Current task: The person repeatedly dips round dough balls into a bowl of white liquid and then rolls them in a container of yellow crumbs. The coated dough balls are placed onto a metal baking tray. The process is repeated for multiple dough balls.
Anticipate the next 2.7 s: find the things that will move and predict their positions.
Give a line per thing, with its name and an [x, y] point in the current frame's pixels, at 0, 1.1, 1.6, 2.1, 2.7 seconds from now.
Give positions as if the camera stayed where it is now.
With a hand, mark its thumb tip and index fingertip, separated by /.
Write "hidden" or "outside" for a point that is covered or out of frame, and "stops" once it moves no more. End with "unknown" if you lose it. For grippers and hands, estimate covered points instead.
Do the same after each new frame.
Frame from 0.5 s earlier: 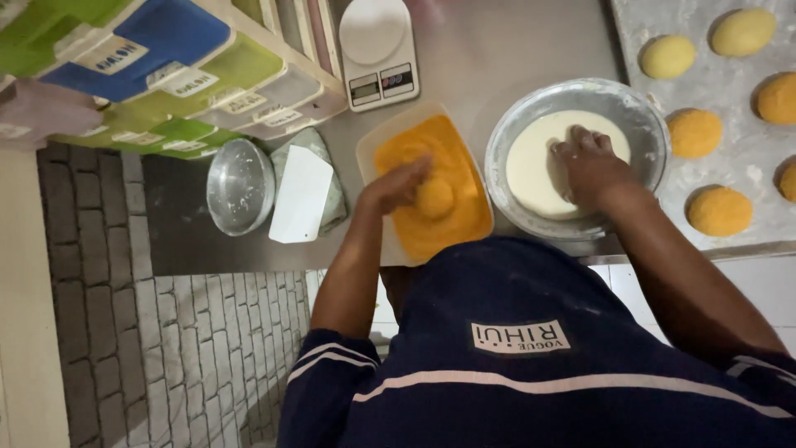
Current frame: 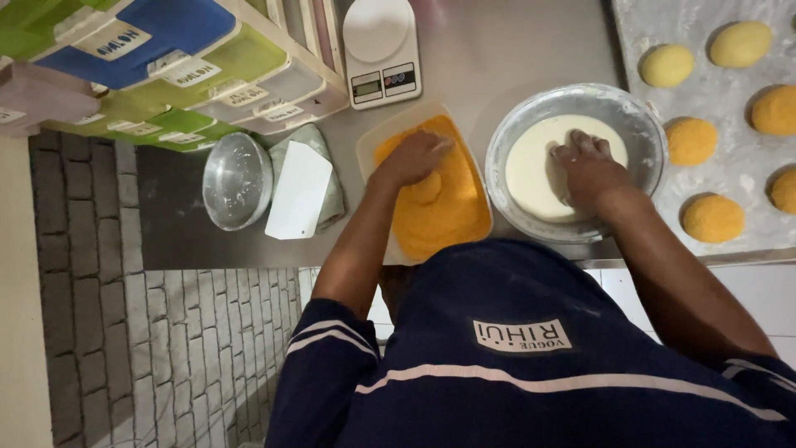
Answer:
crumb-coated dough ball: [425, 185] [424, 184] [415, 206] [416, 211] [419, 214]
left hand: [452, 143]/[447, 140] [439, 156]/[435, 164] [438, 193]/[428, 195] [418, 224]/[426, 195] [403, 184]/[409, 173]

